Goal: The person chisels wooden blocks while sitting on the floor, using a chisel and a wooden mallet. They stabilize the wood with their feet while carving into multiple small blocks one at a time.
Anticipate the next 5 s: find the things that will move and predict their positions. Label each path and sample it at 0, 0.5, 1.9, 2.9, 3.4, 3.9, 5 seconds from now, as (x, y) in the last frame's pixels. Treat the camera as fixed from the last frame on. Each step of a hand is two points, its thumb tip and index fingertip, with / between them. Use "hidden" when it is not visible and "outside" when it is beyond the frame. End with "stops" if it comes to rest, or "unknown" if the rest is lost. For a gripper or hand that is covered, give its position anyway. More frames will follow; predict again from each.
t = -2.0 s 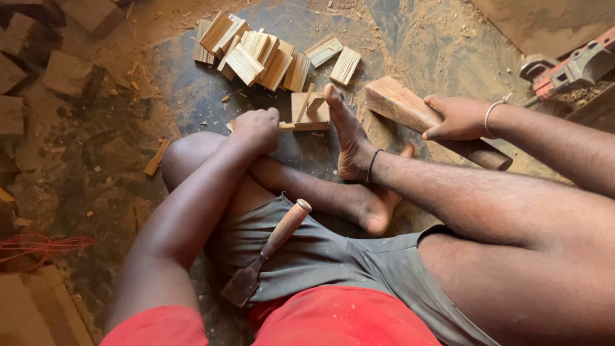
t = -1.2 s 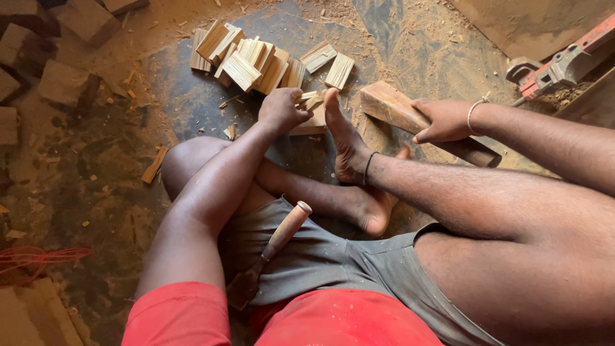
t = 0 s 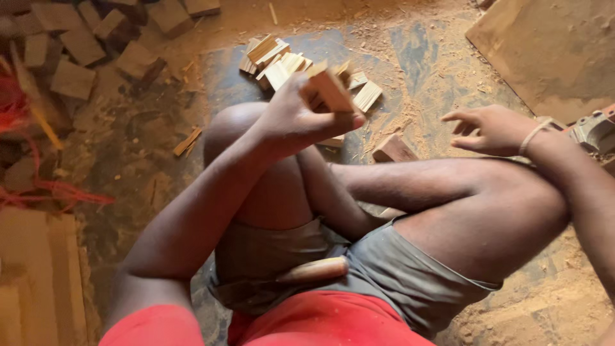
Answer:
bunch of thin split wood strips: (331, 89) (276, 78) (351, 96) (337, 104) (369, 93) (359, 96) (350, 97)
left hand: (355, 125)/(346, 112) (305, 101)/(294, 90) (348, 114)/(338, 117) (337, 97)/(342, 98) (322, 72)/(326, 80) (332, 75)/(334, 82) (331, 84)/(336, 87)
right hand: (456, 141)/(447, 113) (318, 160)/(308, 163) (352, 85)/(357, 82) (343, 99)/(341, 101) (382, 73)/(373, 77) (370, 75)/(360, 80) (353, 79)/(351, 84)

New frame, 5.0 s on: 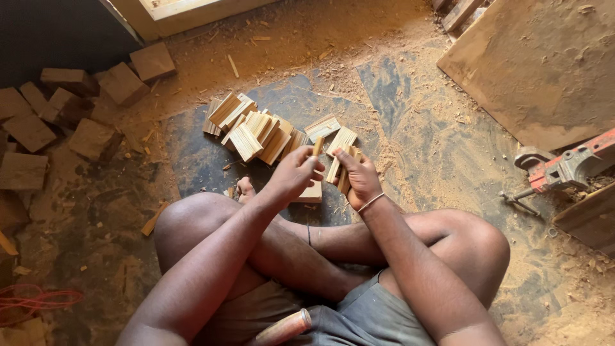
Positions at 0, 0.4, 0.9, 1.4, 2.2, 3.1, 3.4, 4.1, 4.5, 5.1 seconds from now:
bunch of thin split wood strips: (339, 165) (329, 166) (332, 167) (344, 165) (388, 131) (409, 143) stops
left hand: (316, 157)/(321, 155) (323, 165)/(321, 160) (322, 164)/(320, 162) (328, 178)/(323, 152) (323, 184)/(320, 163) (287, 200)/(292, 187) (253, 234)/(255, 220) (226, 254)/(223, 237) (224, 241)/(216, 224) (266, 141)/(242, 124)
right hand: (340, 149)/(338, 151) (331, 162)/(326, 153) (338, 161)/(332, 153) (342, 148)/(347, 149) (377, 138)/(396, 126) (395, 117)/(404, 110) (389, 149)/(394, 139) (370, 178)/(378, 162) (360, 192)/(365, 172) (363, 202)/(364, 177)

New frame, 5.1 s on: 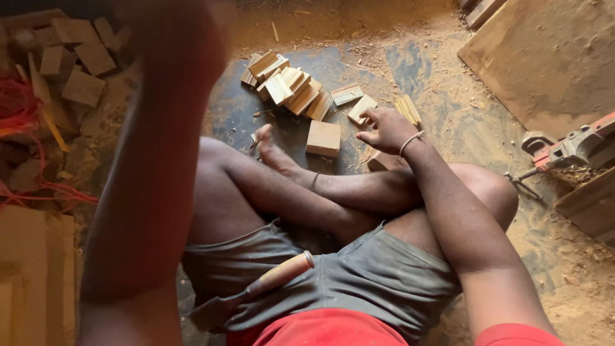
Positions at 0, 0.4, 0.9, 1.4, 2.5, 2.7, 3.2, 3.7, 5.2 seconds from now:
wooden mallet: (386, 162) hidden hidden hidden hidden hidden hidden hidden (403, 153)
small flat striped wood block: (279, 88) (283, 81) (283, 81) (318, 69) (333, 106) (342, 104) (337, 126) (332, 112) (315, 75)
left hand: (286, 36)/(268, 21) (290, 78)/(266, 62) (298, 95)/(264, 71) (304, 71)/(306, 66) (326, 85)/(339, 100) (326, 81)/(332, 102) (337, 115)/(334, 121) (328, 100)/(328, 113) (310, 75)/(302, 65)
right hand: (358, 137)/(363, 118) (358, 141)/(361, 120) (346, 140)/(348, 114) (345, 131)/(347, 107) (342, 113)/(341, 101) (348, 111)/(347, 112) (346, 105)/(346, 105) (339, 124)/(330, 91) (403, 171)/(413, 154)

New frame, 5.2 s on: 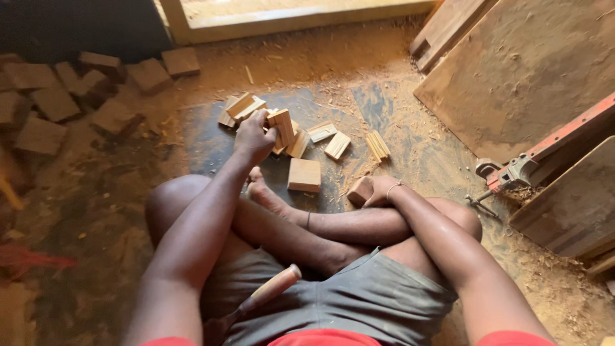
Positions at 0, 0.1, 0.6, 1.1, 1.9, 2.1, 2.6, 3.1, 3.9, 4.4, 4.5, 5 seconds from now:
wooden mallet: (364, 192) (369, 189) (458, 101) (365, 115) (355, 128) (351, 128) (350, 130) (353, 128) (351, 119) (357, 123) (357, 126) (363, 118)
chisel with wooden handle: (250, 304) (250, 304) (250, 304) (250, 304) (250, 304) (250, 304) (250, 304) (241, 275) (305, 126) (301, 121) (301, 121) (305, 125)
small flat striped wood block: (282, 128) (281, 131) (271, 153) (291, 153) (291, 155) (290, 156) (290, 157) stops
left hand: (277, 128)/(269, 119) (275, 130)/(268, 119) (267, 146)/(261, 141) (290, 154)/(288, 143) (287, 152)/(291, 148) (286, 155)/(292, 148) (287, 157)/(288, 151) (257, 272)/(262, 251) (321, 117)/(314, 116) (319, 111)/(308, 111) (319, 111)/(308, 112) (320, 118)/(313, 116)
right hand: (366, 209)/(372, 192) (374, 201)/(380, 186) (449, 112)/(467, 76) (364, 150)/(370, 127) (341, 159)/(357, 134) (340, 164)/(354, 132) (340, 163)/(354, 136) (341, 160)/(355, 135) (341, 156)/(366, 125) (339, 152)/(363, 123) (341, 150)/(360, 123) (343, 136)/(369, 104)

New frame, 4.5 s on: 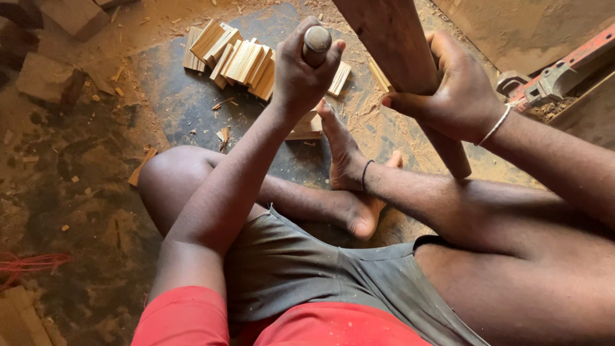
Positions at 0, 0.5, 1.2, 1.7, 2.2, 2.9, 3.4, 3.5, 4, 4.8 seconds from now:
wooden mallet: (408, 65) (426, 57) (376, 49) (397, 42) (401, 48) (428, 55) (425, 51) (434, 49) (392, 37) (373, 44)
left hand: (342, 46)/(327, 50) (344, 55)/(333, 54) (341, 57)/(335, 49) (345, 56)/(334, 61) (347, 54)/(335, 58) (341, 45)/(322, 48) (341, 43)/(322, 50) (342, 48)/(326, 49) (344, 40)/(335, 40) (345, 55)/(341, 51)
right hand: (387, 108)/(411, 58) (395, 91)/(434, 29) (403, 91)/(409, 10) (407, 78)/(432, 1) (400, 85)/(417, 9) (397, 89)/(425, 6) (400, 81)/outside (402, 72)/(438, 4) (403, 79)/(424, 7) (403, 83)/(399, 9)

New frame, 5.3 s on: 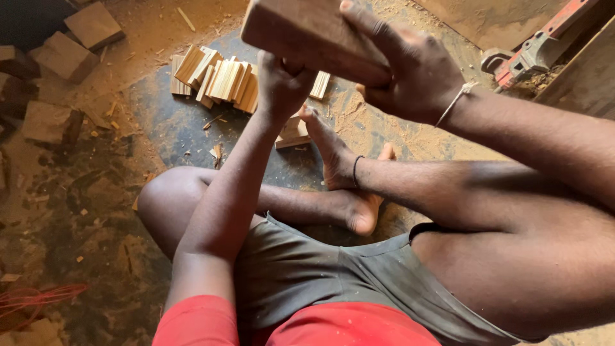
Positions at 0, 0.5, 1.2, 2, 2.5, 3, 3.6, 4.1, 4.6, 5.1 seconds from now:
wooden mallet: (332, 43) (340, 42) (393, 31) (344, 33) (356, 40) (353, 38) (337, 47) (341, 46) (361, 43) (360, 44)
chisel with wooden handle: (292, 73) (284, 60) (282, 63) (300, 76) (288, 66) (309, 86) (301, 83) (301, 89) (280, 72) (294, 56)
thin wood strip: hidden hidden hidden (289, 153) (281, 170) stops
left hand: (316, 59)/(311, 66) (308, 46)/(301, 46) (301, 45)/(292, 52) (321, 66)/(303, 80) (316, 54)/(301, 59) (335, 63)/(321, 70) (327, 63)/(319, 61) (321, 76)/(317, 65) (309, 56)/(296, 64) (315, 42)/(311, 38)
right hand: (366, 83)/(347, 13) (360, 81)/(356, 0) (362, 60)/outside (373, 70)/(369, 5) (364, 74)/outside (365, 77)/outside (373, 78)/(358, 11) (375, 86)/(356, 17) (359, 88)/outside (359, 88)/(370, 1)

